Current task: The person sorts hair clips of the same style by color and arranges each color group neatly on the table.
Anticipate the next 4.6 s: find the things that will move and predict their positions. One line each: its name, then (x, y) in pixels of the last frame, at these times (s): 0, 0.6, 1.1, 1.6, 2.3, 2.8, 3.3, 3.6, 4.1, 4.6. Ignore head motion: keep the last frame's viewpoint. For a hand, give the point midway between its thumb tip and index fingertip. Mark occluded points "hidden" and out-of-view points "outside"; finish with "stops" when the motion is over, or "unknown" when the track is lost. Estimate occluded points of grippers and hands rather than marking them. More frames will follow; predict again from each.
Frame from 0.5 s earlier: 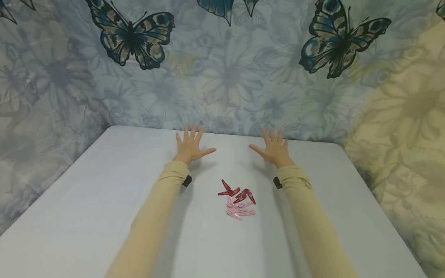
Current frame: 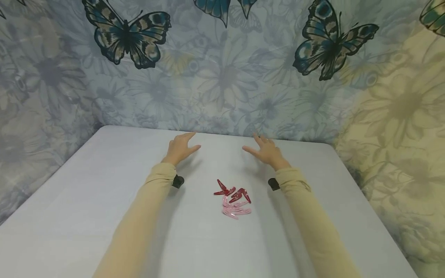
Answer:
red hair clip: (222, 185) (222, 185) (222, 185) (222, 185) (221, 184) (220, 184) (220, 186) (222, 186) (219, 182) (212, 178)
left hand: (204, 138) (203, 139) (219, 162) (226, 172) (230, 185) (229, 186) (229, 188) (227, 188) (222, 186) (217, 179)
right hand: (256, 138) (256, 142) (245, 166) (234, 178) (232, 191) (232, 193) stops

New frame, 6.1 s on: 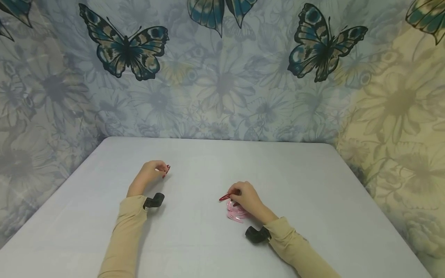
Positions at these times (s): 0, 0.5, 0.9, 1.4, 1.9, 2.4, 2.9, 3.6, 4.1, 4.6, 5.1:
red hair clip: (166, 171) (159, 171) (158, 167) stops
left hand: (170, 174) (164, 172) (162, 170) (161, 169) stops
right hand: (235, 197) (235, 197) (235, 196) (235, 196) (235, 197) (236, 195) (236, 195) (235, 193) (236, 195) (231, 194) (227, 190)

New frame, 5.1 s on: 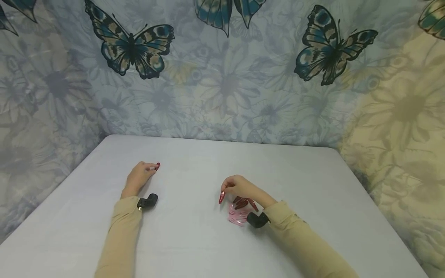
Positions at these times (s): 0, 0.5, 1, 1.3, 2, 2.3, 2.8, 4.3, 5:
red hair clip: (222, 197) (213, 185) (201, 173) (195, 171) (181, 165) (178, 167) (173, 168) (166, 168) (166, 168)
right hand: (229, 192) (220, 181) (208, 169) (201, 167) (188, 161) (185, 163) (181, 165) (173, 166) (194, 154)

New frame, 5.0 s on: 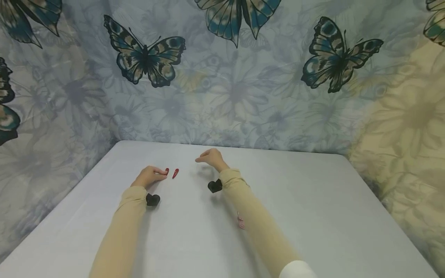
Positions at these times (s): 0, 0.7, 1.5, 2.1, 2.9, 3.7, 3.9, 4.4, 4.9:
red hair clip: (247, 204) (247, 204) (247, 204) (247, 204) (246, 205) (243, 196) (241, 196) (236, 188) (222, 184)
right hand: (203, 159) (219, 158) (240, 178) (249, 192) (255, 200) (250, 195) (248, 193) (239, 184) (227, 182)

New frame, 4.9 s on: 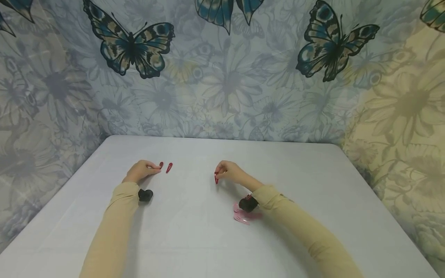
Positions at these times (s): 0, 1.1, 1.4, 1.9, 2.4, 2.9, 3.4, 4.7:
red hair clip: (216, 178) (195, 170) (192, 168) (188, 168) (186, 167) (183, 166) (181, 166) (179, 167)
right hand: (222, 176) (199, 171) (197, 170) (191, 171) (190, 169) (187, 168) (185, 168) (201, 158)

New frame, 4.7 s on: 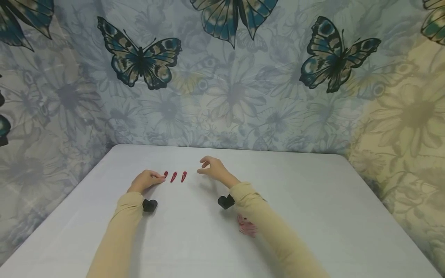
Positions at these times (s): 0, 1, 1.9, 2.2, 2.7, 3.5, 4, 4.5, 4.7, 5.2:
red hair clip: (251, 210) (251, 210) (250, 211) (252, 211) (249, 210) (243, 198) (237, 188) (228, 182) (225, 181) (215, 177)
right hand: (205, 167) (260, 199) (258, 206) (259, 206) (257, 207) (249, 196) (240, 188) (233, 182) (229, 180) (219, 177)

